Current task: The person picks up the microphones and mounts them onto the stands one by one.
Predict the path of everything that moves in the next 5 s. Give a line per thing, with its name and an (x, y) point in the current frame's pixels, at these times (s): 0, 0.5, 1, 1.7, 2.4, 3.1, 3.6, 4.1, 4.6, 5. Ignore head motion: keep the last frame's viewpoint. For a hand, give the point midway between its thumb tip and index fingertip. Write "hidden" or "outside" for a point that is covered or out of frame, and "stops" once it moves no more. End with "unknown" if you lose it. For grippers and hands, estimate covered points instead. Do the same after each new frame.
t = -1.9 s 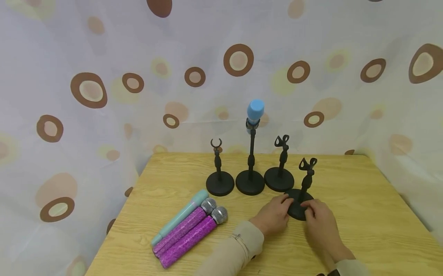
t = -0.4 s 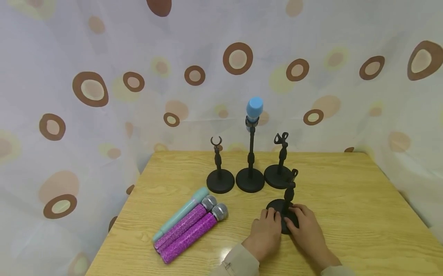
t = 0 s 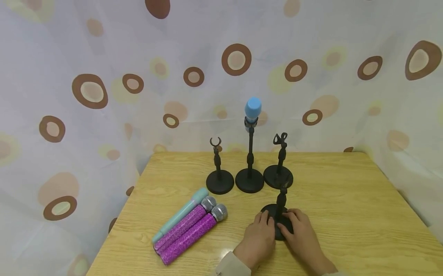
black microphone stand with clip: (280, 206) (272, 212) (267, 214) stops
purple glitter microphone: (195, 235) (195, 235) (195, 235) (195, 235) (196, 236) (206, 236) (220, 210) (230, 194) (243, 186) (247, 181)
left hand: (276, 223) (267, 229) (263, 233) (233, 219) (209, 224) (218, 226) (226, 207) (235, 190) (248, 182) (252, 175)
right hand: (283, 216) (275, 222) (271, 224) (270, 225) (269, 225) (269, 225) (269, 225) (269, 225) stops

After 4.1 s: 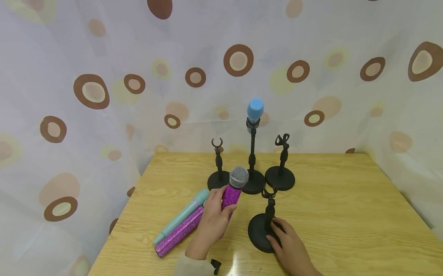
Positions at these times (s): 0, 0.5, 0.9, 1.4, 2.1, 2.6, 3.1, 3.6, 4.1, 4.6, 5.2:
purple glitter microphone: (232, 195) (245, 188) (249, 182) (259, 179) (267, 178) (268, 180) (269, 178) (270, 182) (271, 180) (269, 187) (271, 188)
left hand: (237, 191) (250, 183) (255, 176) (265, 172) (273, 173) (272, 181) (271, 181) (275, 184) (275, 183) (276, 189) (274, 189)
right hand: (271, 227) (271, 227) (271, 223) (274, 196) (270, 195) (272, 194) (271, 194) (272, 195) (278, 186) (278, 188) (278, 192)

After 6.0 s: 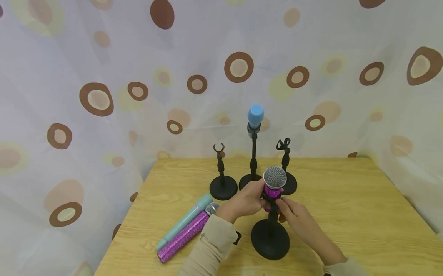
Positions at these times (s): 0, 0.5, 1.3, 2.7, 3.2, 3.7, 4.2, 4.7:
left hand: (277, 192) (276, 193) (282, 209) stops
right hand: (279, 204) (274, 229) stops

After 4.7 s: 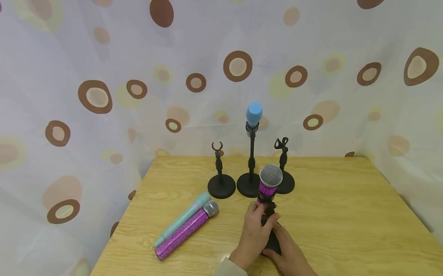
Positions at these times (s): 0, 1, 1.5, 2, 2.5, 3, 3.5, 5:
purple glitter microphone: (267, 189) (270, 184) (272, 178) (273, 174) (274, 175) (272, 178) (273, 177) (275, 169)
left hand: (280, 207) (281, 202) (283, 199) (283, 195) (284, 193) (284, 192) (283, 192) (285, 186)
right hand: (268, 230) (269, 230) (269, 231) (269, 230) (269, 230) (268, 230) (269, 232) (270, 211)

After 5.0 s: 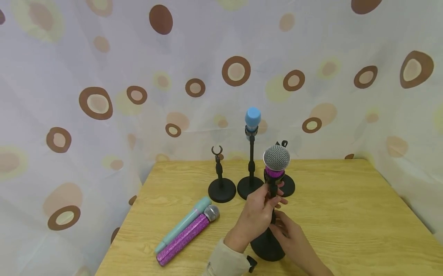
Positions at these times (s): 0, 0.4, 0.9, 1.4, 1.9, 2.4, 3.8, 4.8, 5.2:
left hand: (285, 189) (285, 189) (285, 192) (284, 190) (285, 190) (283, 197) (280, 214) stops
right hand: (271, 214) (274, 215) (274, 213) (274, 213) (273, 214) (274, 215) (271, 236) stops

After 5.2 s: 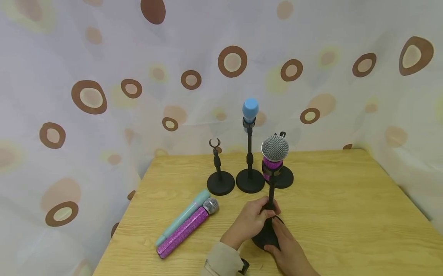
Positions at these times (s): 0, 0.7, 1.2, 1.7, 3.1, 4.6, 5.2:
black microphone stand with clip: (271, 205) (271, 207) (270, 207) (277, 202) (296, 186) (308, 182) (309, 180)
purple glitter microphone: (272, 163) (273, 163) (272, 162) (280, 156) (302, 140) (316, 136) (317, 136)
left hand: (280, 207) (267, 224) (268, 231) (274, 224) (290, 208) (288, 205) (269, 195)

